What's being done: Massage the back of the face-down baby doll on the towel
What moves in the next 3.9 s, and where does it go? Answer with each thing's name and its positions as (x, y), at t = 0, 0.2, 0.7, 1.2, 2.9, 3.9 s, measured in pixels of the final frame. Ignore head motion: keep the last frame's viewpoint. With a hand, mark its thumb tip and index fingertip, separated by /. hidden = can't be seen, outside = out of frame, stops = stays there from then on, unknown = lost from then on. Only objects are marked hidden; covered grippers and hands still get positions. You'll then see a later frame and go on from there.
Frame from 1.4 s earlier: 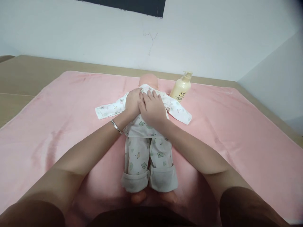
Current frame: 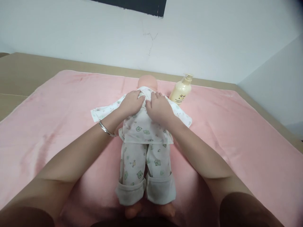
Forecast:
right hand: (148, 100)/(152, 94) (148, 100)/(149, 96) (146, 103)/(151, 98) (147, 98)/(153, 92) (149, 103)/(149, 98) (149, 101)/(149, 104)

